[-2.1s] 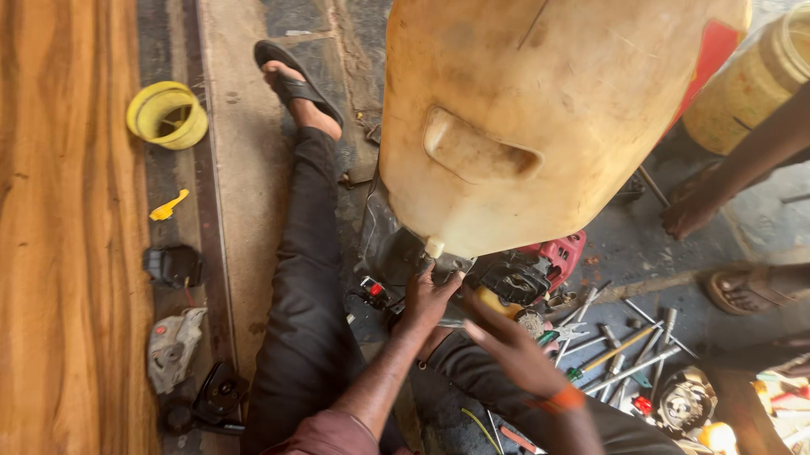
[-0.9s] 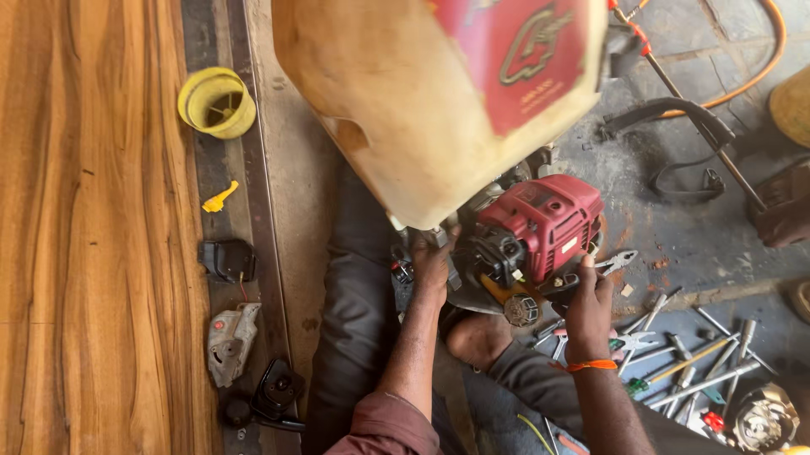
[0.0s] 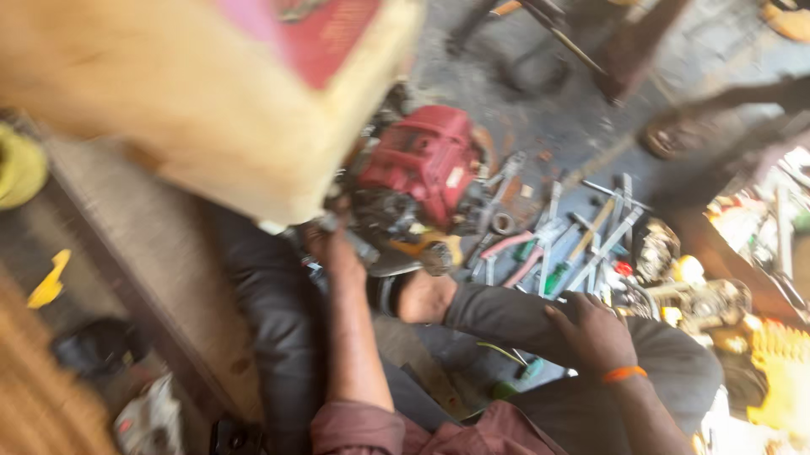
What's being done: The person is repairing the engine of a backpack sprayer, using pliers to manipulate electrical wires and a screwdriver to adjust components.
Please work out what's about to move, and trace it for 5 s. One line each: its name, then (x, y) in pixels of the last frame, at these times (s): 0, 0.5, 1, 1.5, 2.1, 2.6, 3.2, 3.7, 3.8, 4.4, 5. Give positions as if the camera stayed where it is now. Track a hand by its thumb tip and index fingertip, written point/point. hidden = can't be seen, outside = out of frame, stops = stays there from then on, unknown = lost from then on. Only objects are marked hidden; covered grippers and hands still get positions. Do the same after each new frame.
backpack sprayer with cream tank and red engine: (272, 120) (293, 120) (283, 105) (313, 112) (327, 112) (332, 115) (317, 115) (312, 113) stops
long yellow screwdriver with green handle: (578, 250) (578, 250) (593, 254) (664, 355) (441, 310) (425, 308) (428, 324) (430, 322) (431, 321) (438, 311) (434, 309)
left hand: (343, 209)/(324, 205) (349, 229)/(328, 202) (334, 243)/(316, 213) (326, 237)/(334, 226) (332, 230)/(340, 212) (334, 231)/(346, 212) (332, 233)/(348, 215) (330, 234)/(343, 216) (330, 234)/(342, 216) (331, 233)/(343, 231) (325, 233)/(339, 221)
right hand: (553, 325)/(561, 313) (571, 290)/(571, 296) (545, 274)/(560, 281) (529, 303)/(531, 289) (507, 334)/(500, 305) (499, 330)/(497, 299) (484, 335)/(478, 327) (486, 328)/(472, 323) (485, 331)/(474, 329) stops

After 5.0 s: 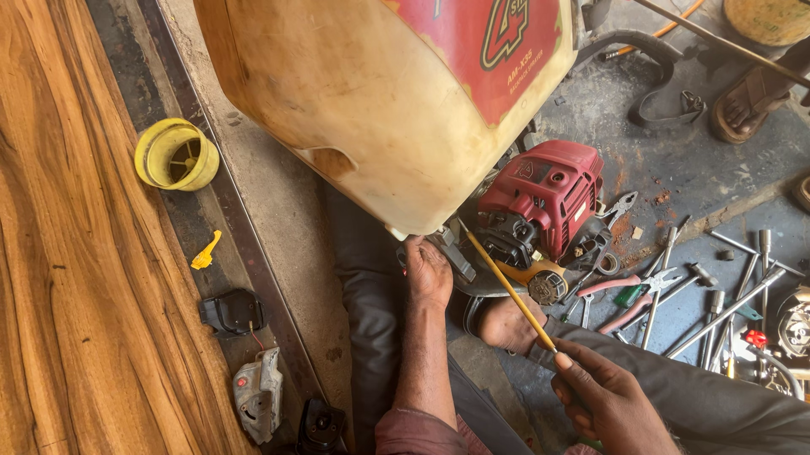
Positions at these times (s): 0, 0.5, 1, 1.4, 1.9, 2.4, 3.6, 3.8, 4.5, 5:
backpack sprayer with cream tank and red engine: (415, 118) (419, 119) (415, 121) (412, 117) (413, 115) (419, 116) (407, 111) (400, 112) (397, 114) (407, 118)
long yellow screwdriver with green handle: (529, 316) (527, 306) (526, 315) (523, 314) (514, 315) (513, 307) (513, 304) stops
right hand: (562, 355)/(551, 354) (557, 350)/(549, 343) (558, 353)/(548, 348) (551, 359)/(545, 349) (531, 361)/(522, 344) (538, 357)/(528, 339) (535, 360)/(538, 336) (532, 361)/(534, 336) (532, 363)/(538, 338) (538, 362)/(545, 339)

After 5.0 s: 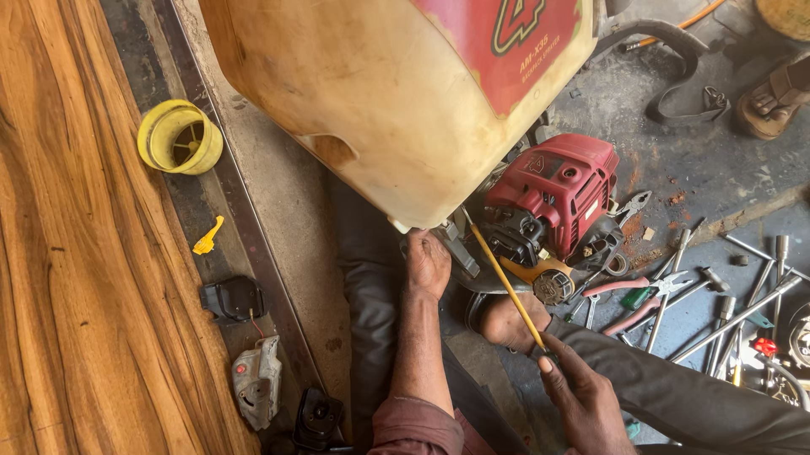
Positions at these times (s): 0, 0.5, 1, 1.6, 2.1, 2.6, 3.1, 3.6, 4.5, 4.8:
backpack sprayer with cream tank and red engine: (424, 107) (426, 108) (440, 108) (448, 108) (451, 109) (448, 108) (448, 105) (432, 109) (429, 105) (417, 102)
long yellow screwdriver with green handle: (516, 302) (521, 306) (543, 304) (550, 305) (551, 306) (555, 312) (548, 311) (549, 306) (559, 306) (553, 319)
left hand: (423, 224)/(435, 202) (425, 225)/(434, 204) (431, 223)/(438, 206) (433, 224)/(442, 205) (435, 223)/(443, 203) (433, 223)/(442, 204) (433, 223)/(442, 204) (430, 224)/(440, 204) (433, 232)/(444, 211) (433, 237)/(446, 224)
right hand: (543, 365)/(550, 342) (543, 366)/(551, 336) (567, 364)/(571, 317) (574, 367)/(579, 320) (578, 368)/(578, 318) (582, 337)/(573, 341) (576, 360)/(575, 343) (584, 337)/(586, 326) (583, 355)/(590, 320) (589, 359)/(586, 334)

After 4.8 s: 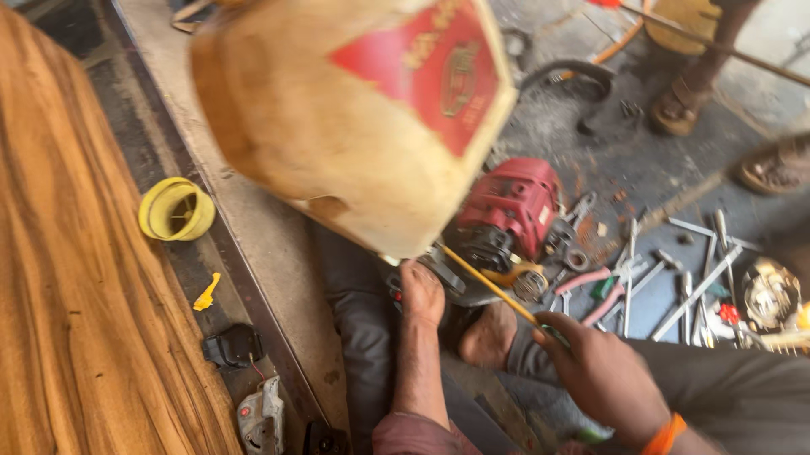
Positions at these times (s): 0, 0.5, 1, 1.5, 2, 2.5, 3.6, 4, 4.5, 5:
backpack sprayer with cream tank and red engine: (380, 145) (377, 143) (377, 143) (377, 139) (383, 139) (358, 132) (377, 131) (370, 121) stops
long yellow screwdriver with green handle: (516, 306) (508, 303) (502, 303) (501, 300) (508, 299) (509, 309) (498, 307) stops
left hand: (412, 259)/(423, 246) (409, 253)/(413, 256) (409, 252)/(409, 255) (410, 250)/(411, 250) (412, 253)/(417, 239) (379, 264)/(411, 240) (367, 255)/(398, 230) (364, 249)/(389, 224) (365, 254)/(401, 233) (366, 250)/(398, 227)
right hand: (550, 333)/(547, 314) (535, 336)/(537, 339) (528, 327)/(529, 314) (529, 334)/(522, 328) (530, 344)/(530, 307) (542, 353)/(536, 317) (521, 355)/(522, 323) (528, 336)/(517, 334) (519, 360)/(516, 342) (530, 361)/(527, 320)

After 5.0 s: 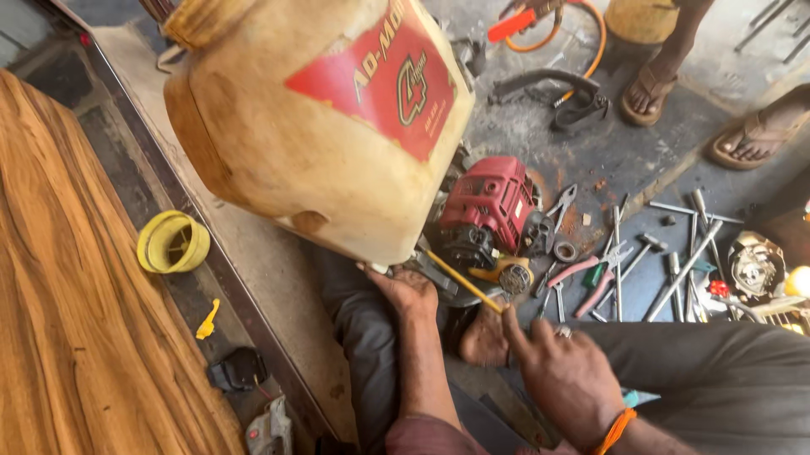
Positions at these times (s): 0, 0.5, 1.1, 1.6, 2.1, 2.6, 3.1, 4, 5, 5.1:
backpack sprayer with cream tank and red engine: (344, 147) (363, 148) (366, 149) (360, 151) (351, 149) (339, 151) (312, 161) (336, 174) (335, 183) (335, 182)
long yellow screwdriver with green handle: (492, 303) (494, 303) (504, 304) (483, 293) (523, 313) (668, 266) (603, 253) (579, 344) (507, 307) (506, 305)
left hand: (359, 266)/(389, 239) (361, 261)/(394, 235) (367, 262)/(382, 240) (364, 262)/(391, 233) (361, 279)/(408, 250) (450, 287)/(434, 275) (444, 264)/(428, 261) (444, 260)/(439, 258) stops
right hand: (528, 352)/(520, 312) (516, 341)/(513, 312) (527, 332)/(525, 308) (519, 346)/(501, 296) (555, 346)/(543, 339) (679, 290)/(662, 296) (609, 272)/(609, 282) (604, 380)/(609, 372) (526, 334)/(529, 325) (527, 334)/(530, 325)

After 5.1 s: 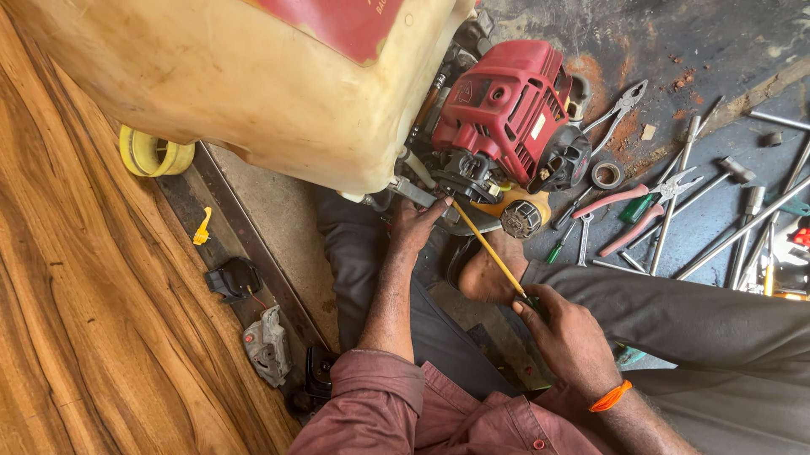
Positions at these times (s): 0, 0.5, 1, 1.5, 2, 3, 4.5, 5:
backpack sprayer with cream tank and red engine: (314, 86) (312, 80) (312, 69) (306, 71) (310, 76) (306, 75) (320, 70) (335, 72)
left hand: (449, 200)/(440, 188) (448, 199)/(441, 189) (449, 201)/(444, 187) (446, 205)/(441, 192) (443, 204)/(437, 188) (441, 204)/(437, 192) (446, 213)/(446, 208) (449, 213)/(450, 209)
right hand: (517, 306)/(527, 291) (517, 303)/(527, 290) (523, 302)/(534, 291) (533, 305)/(534, 270) (527, 299)/(530, 268) (533, 269)/(535, 268) (521, 291)/(534, 280) (525, 291)/(510, 292)

